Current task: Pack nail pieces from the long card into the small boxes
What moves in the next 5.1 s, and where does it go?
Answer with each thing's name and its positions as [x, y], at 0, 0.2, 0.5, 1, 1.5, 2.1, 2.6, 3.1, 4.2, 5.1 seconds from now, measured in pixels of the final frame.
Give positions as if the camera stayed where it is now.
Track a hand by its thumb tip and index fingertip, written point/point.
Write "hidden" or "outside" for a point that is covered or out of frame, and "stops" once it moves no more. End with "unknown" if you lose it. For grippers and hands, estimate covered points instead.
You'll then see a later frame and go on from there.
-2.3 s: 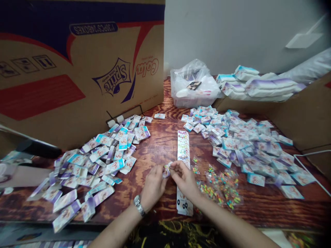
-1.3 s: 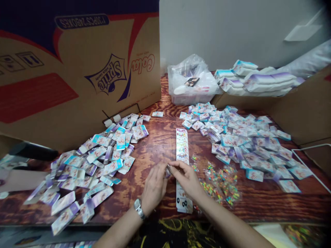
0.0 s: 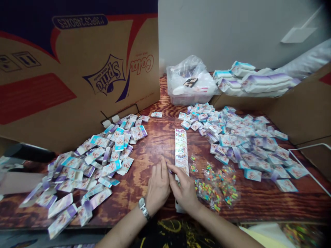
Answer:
small purple and white box: [169, 171] [195, 151] [197, 148] [199, 144] stops
long nail sticker card: [182, 160] [182, 160] [182, 160] [178, 173] [177, 169] [170, 175] [169, 175] [198, 157] [167, 160] [168, 172]
small blue and white box: hidden hidden hidden hidden hidden hidden hidden hidden [141, 165] [160, 181]
left hand: [168, 174]/[164, 157] [178, 181]/[176, 162] [183, 195]/[185, 181] [177, 180]/[171, 160] [175, 174]/[178, 171] [172, 171]/[175, 170] [171, 177]/[171, 168] [172, 175]/[171, 168] [140, 164]/[145, 165] [160, 168]/[168, 178]
right hand: [172, 175]/[168, 164] [202, 154]/[200, 147] [182, 161]/[181, 147] [181, 167]/[175, 165] [182, 152]/[176, 151] [175, 182]/[172, 183] [173, 180]/[169, 176] [195, 157]/[195, 157] [176, 161]/[171, 159] [174, 178]/[168, 176]

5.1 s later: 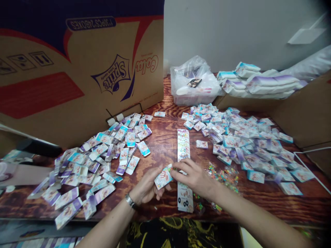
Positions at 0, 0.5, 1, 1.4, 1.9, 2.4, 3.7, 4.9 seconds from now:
small blue and white box: [163, 178] [167, 182] [170, 173] [171, 170] stops
small clear bag of colorful pieces: [178, 170] [175, 170] [173, 170] [172, 168] [169, 169] [170, 168] hidden hidden
left hand: [163, 165]/[170, 176] [171, 189]/[172, 172] [166, 180]/[170, 168] [167, 178]/[168, 162] [166, 177]/[168, 161] [168, 176]/[170, 161] [166, 175]/[169, 162] [166, 177]/[169, 164]
right hand: [177, 175]/[171, 174] [175, 179]/[170, 178] [178, 171]/[175, 168] [180, 175]/[173, 171] [177, 175]/[171, 170] [176, 169]/[173, 166] [173, 169]/[170, 169] [173, 168]/[171, 159]

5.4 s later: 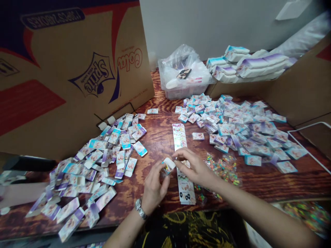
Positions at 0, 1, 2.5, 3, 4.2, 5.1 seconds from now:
small blue and white box: [140, 149] [140, 149] [140, 149] [140, 149] [138, 149] [149, 164]
long nail sticker card: [180, 143] [180, 143] [180, 143] [180, 143] [180, 143] [180, 168]
left hand: [166, 176]/[166, 165] [163, 174]/[162, 158] [165, 174]/[162, 158] [167, 175]/[161, 158] [155, 160]/[151, 151] [180, 176]/[189, 184]
right hand: [176, 163]/[171, 160] [169, 164]/[168, 168] [169, 165]/[164, 162] [171, 166]/[165, 165] [189, 142]/[187, 132] [183, 158]/[178, 154]

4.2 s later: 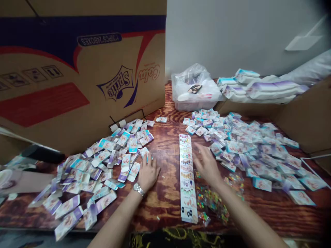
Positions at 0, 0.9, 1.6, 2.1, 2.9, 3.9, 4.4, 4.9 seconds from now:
small blue and white box: [145, 154] [154, 171] [154, 171] [154, 171] [154, 171] [156, 183] [159, 186] [159, 179]
long nail sticker card: [187, 176] [188, 178] [177, 190] [180, 181] [186, 183] [201, 171] [202, 170] [203, 166]
left hand: [159, 167]/[156, 158] [185, 188]/[192, 199] [176, 176]/[181, 177] [183, 188]/[186, 183] [175, 187]/[175, 182] [146, 187]/[161, 177] [151, 189]/[162, 177] [160, 179]/[163, 175]
right hand: [197, 154]/[195, 144] [189, 169]/[184, 164] [190, 212]/[182, 213] [187, 177]/[179, 172] [189, 183]/[189, 184] [202, 170]/[200, 172] [204, 171]/[199, 168] [202, 167]/[200, 163]

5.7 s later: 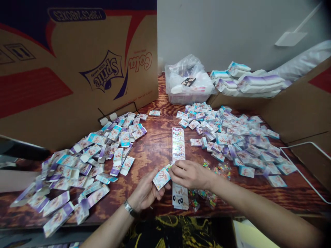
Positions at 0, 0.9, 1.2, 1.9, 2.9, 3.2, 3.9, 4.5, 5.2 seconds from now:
small blue and white box: [162, 178] [164, 175] [166, 175] [168, 174] [167, 171] [166, 171] hidden hidden hidden
long nail sticker card: [179, 154] [179, 154] [179, 154] [179, 154] [179, 154] [179, 154] [179, 154] [179, 154] [173, 165]
left hand: [159, 167]/[168, 176] [165, 182]/[166, 167] [163, 182]/[169, 168] [167, 179]/[171, 166] [163, 178]/[164, 161] [162, 176]/[161, 159] [177, 188]/[179, 173] [177, 189]/[180, 177] [171, 170]/[174, 171]
right hand: [175, 177]/[173, 178] [173, 178]/[164, 175] [170, 173]/[170, 166] [174, 173]/[170, 172] [169, 170]/[168, 169] [171, 176]/[164, 167] [189, 150]/[191, 139] [178, 164]/[174, 150] [181, 158]/[177, 158]

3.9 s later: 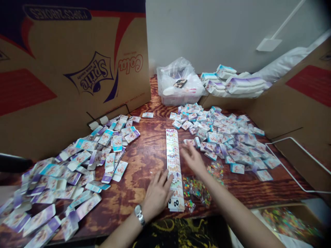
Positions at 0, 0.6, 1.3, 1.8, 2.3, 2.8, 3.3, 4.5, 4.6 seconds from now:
long nail sticker card: [174, 168] [174, 168] [167, 166] [163, 176] [161, 174] [195, 160] [188, 150] [165, 169] [160, 175]
small blue and white box: [120, 171] [120, 171] [120, 171] [120, 171] [120, 171] [120, 171] [120, 171] [140, 172] [144, 173]
left hand: [172, 191]/[174, 175] [173, 191]/[176, 179] [166, 173]/[169, 174] [161, 171]/[166, 171] [164, 175]/[164, 172] [168, 176]/[169, 172] [155, 178]/[156, 174] [135, 174]/[147, 165] [142, 176]/[148, 166]
right hand: [183, 151]/[184, 141] [173, 166]/[169, 152] [175, 160]/[171, 160] [167, 185]/[165, 186] [166, 181]/[162, 176] [196, 160]/[197, 161] [188, 150]/[186, 149] [169, 171]/[166, 171] [163, 177]/[159, 175]

